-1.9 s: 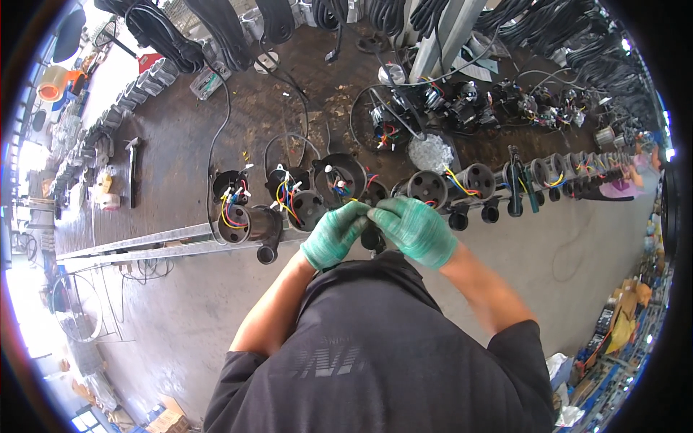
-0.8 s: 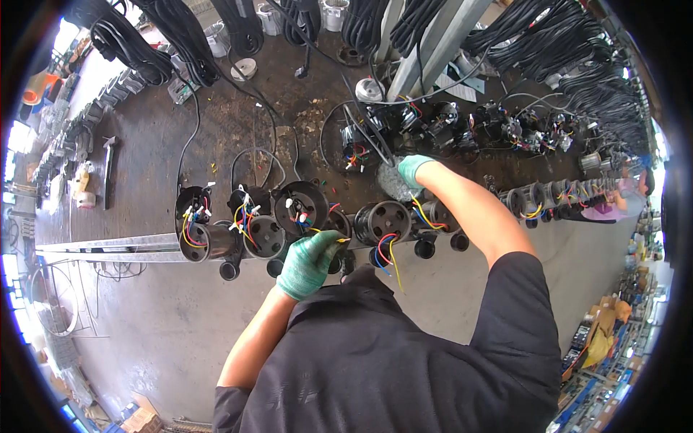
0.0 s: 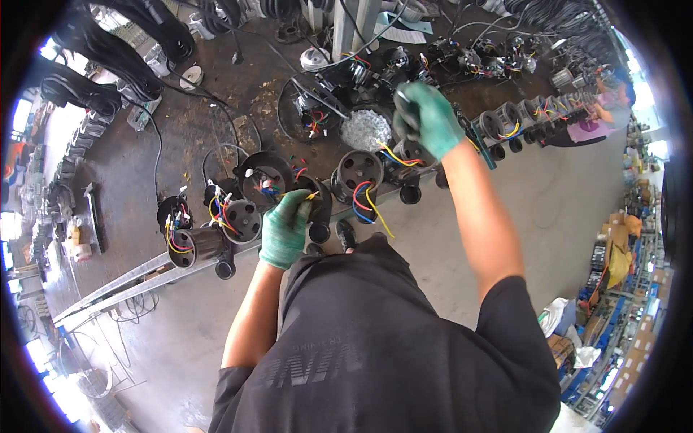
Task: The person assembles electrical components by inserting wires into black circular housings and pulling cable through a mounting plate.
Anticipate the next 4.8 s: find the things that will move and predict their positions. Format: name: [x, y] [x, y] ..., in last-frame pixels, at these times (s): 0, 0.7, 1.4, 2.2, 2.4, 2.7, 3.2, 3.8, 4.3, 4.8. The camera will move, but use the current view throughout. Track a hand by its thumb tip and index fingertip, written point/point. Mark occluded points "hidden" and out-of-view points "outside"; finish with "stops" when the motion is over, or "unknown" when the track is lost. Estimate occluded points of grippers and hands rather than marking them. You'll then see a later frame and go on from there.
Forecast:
black crimping pliers: [458, 142] [458, 142] [458, 142] [464, 133] [458, 141] [354, 218] [342, 221] [367, 195] [413, 137] [412, 152]
black round end cover with cord and wires: [265, 176] [280, 172] [285, 174] [271, 175] [273, 176] [275, 175] [276, 175] [268, 178] [280, 176] [279, 170]
small white crimp cap: [404, 96] [347, 190] [325, 196] [318, 201] [321, 200] [321, 200] [318, 202] [314, 204] [325, 206] [306, 213]
left hand: [309, 202]/[309, 193] [320, 201]/[323, 192] [324, 204]/[326, 197] [313, 206]/[318, 199] [313, 206]/[316, 198] [315, 206]/[318, 199] [315, 209]/[319, 200] [311, 211]/[314, 205] [320, 214]/[320, 203] [336, 216]/[331, 206]
right hand: [403, 89]/[402, 109] [349, 193]/[347, 187] [323, 199]/[332, 198] [462, 158]/[480, 123] [446, 170]/[460, 122] [362, 245]/[352, 198] [352, 243]/[342, 201] [388, 217]/[366, 167] [407, 147]/[411, 123] [280, 189]/[290, 177]

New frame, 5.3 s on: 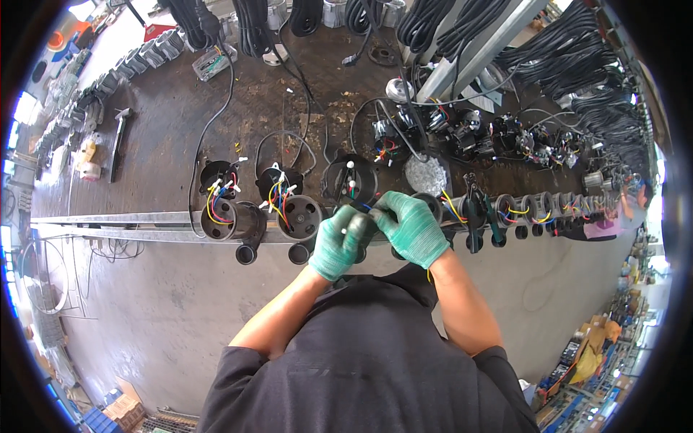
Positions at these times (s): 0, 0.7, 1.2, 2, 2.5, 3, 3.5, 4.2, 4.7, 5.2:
black round end cover with cord and wires: [350, 180] [320, 166] [325, 166] [352, 179] [352, 178] [355, 183] stops
small white crimp cap: [344, 231] [317, 214] [324, 212] [355, 228] stops
left hand: [366, 218]/[367, 218] [336, 195]/[341, 189] [343, 195]/[346, 188] [365, 213]/[368, 206] [369, 218]/[371, 207] [370, 224]/[372, 214] stops
right hand: [375, 213]/[378, 209] [389, 195]/[386, 186] [380, 202]/[380, 192] [386, 228]/[386, 218] [387, 222]/[385, 211] [383, 228]/[380, 223] [384, 221]/[384, 224] [378, 226]/[384, 223] [388, 225]/[383, 218] [385, 227]/[382, 227]

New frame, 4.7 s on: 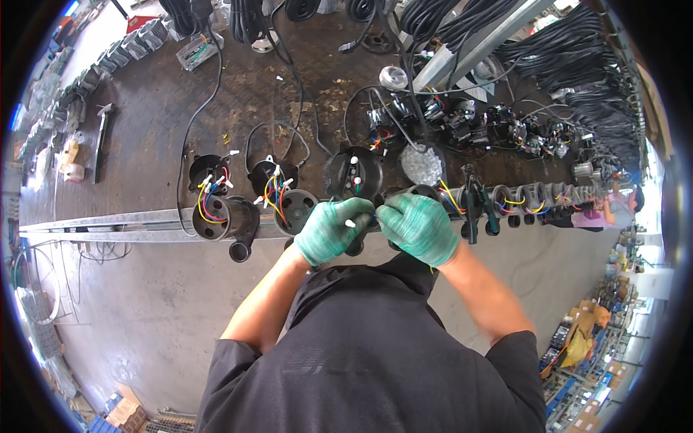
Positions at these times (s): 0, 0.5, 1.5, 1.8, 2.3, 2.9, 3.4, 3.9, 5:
small white crimp cap: hidden hidden hidden hidden hidden [385, 210] [379, 210] [374, 210] [369, 206]
right hand: [388, 218]/[384, 211] [385, 221]/[381, 220] [388, 217]/[383, 207] [424, 170]/[422, 170] [428, 159]/[427, 158] [386, 217]/[397, 211] [373, 219]/[394, 230] [386, 215]/[378, 202] [473, 223]/[491, 180]

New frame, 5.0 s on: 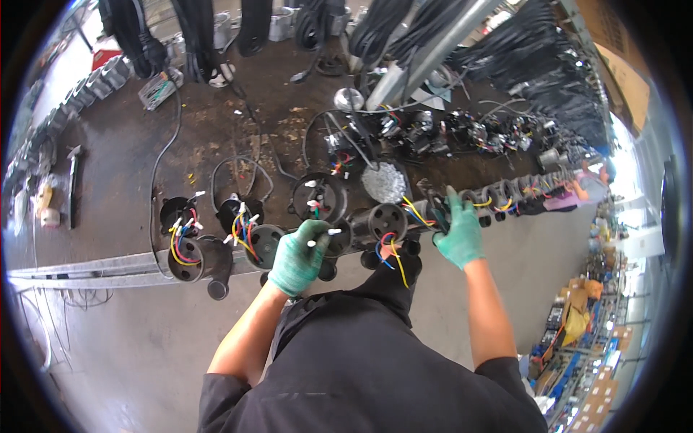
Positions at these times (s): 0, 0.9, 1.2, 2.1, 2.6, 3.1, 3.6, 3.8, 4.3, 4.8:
black crimping pliers: [439, 211] [353, 252] [351, 254] [431, 201] [434, 215] stops
black round end cover with cord and wires: [318, 198] [319, 198] [320, 199] [317, 199] [316, 198] [319, 193] [299, 188] [299, 188] [303, 194] [313, 199]
small white crimp cap: [312, 244] [315, 243] [313, 245] [312, 248] [320, 251] [304, 233] [290, 233] [294, 232] hidden hidden
small white crimp cap: [335, 232] [336, 231] [336, 233] [335, 237] hidden hidden hidden hidden hidden [326, 244]
left hand: [328, 236]/[327, 226] [327, 237]/[328, 227] [327, 239]/[330, 227] [328, 244]/[330, 231] [336, 250]/[335, 238] [311, 224]/[308, 212] [310, 213]/[306, 203] [307, 211]/[309, 201] [319, 221]/[325, 210] [327, 232]/[337, 221]
right hand: [442, 231]/[453, 186] [362, 273]/[356, 225] [356, 274]/[352, 231] [428, 206]/[437, 187] [324, 214]/[330, 208] [338, 216]/[343, 212] [343, 172]/[345, 170] [346, 208]/[332, 191] [350, 236]/[354, 232] [358, 237]/[359, 228]

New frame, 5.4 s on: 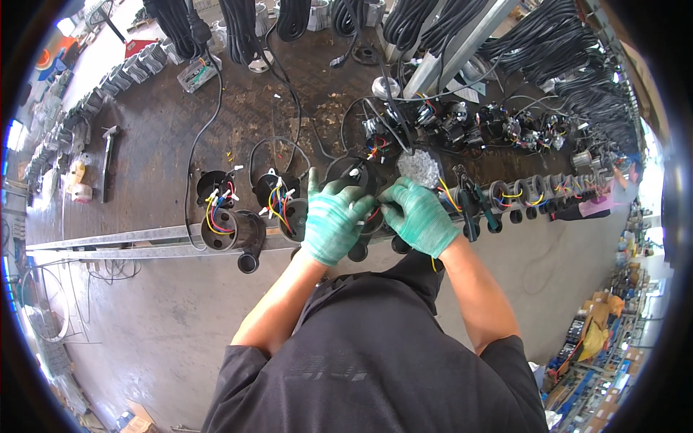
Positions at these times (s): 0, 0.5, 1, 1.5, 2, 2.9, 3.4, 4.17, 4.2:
black round end cover with cord and wires: [350, 176] [354, 182] [357, 183] [358, 184] [356, 185] [333, 181] [349, 188] [358, 187] [359, 185]
left hand: [363, 214]/[371, 200] [369, 220]/[374, 206] [364, 217]/[371, 205] [365, 219]/[370, 207] [365, 219]/[370, 208] [343, 232]/[345, 219] [358, 224]/[359, 215] [362, 225]/[369, 210] [365, 225]/[373, 210]
right hand: [386, 208]/[386, 200] [382, 210]/[385, 212] [386, 217]/[381, 207] [383, 213]/[382, 215] [384, 217]/[377, 223] [386, 255]/[376, 226] [395, 255]/[400, 240] [437, 166]/[433, 164] [432, 169]/[427, 167]

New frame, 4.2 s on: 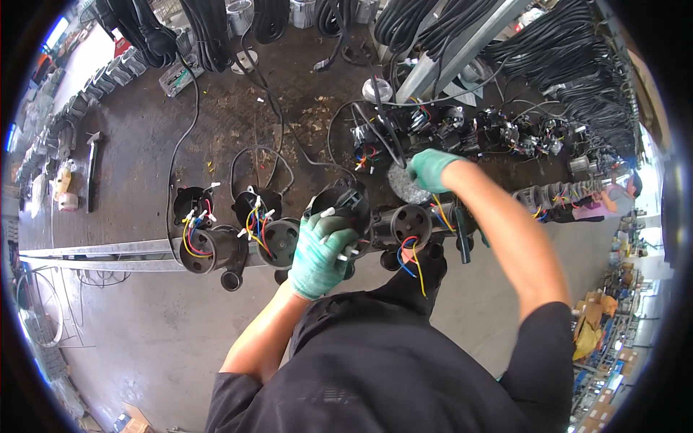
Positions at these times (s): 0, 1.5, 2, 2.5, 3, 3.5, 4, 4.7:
black crimping pliers: [462, 229] [462, 229] [462, 229] [462, 217] [380, 264] [369, 262] [371, 265] [525, 206]
black round end cover with cord and wires: [341, 205] [336, 205] [338, 206] [336, 206] [332, 204] [336, 206] [342, 207] [308, 189]
small white crimp cap: hidden [337, 254] [337, 258] [333, 255] [330, 253] [332, 253] [338, 252] [294, 224]
small white crimp cap: hidden [370, 241] [360, 244] [358, 241] [355, 238] [356, 240] [339, 224] [314, 201]
left hand: [348, 247]/[355, 232] [346, 247]/[350, 232] [344, 252]/[351, 234] [343, 246]/[350, 234] [344, 244]/[347, 232] [338, 243]/[348, 231] [347, 245]/[352, 231] [314, 210]/[313, 204]
right hand: [421, 181]/[416, 177] [371, 249]/[370, 237] [364, 245]/[370, 235] [461, 240]/[480, 197] [384, 281]/[392, 238] [373, 286]/[380, 240] [368, 294]/[372, 238] [516, 212]/[529, 189]

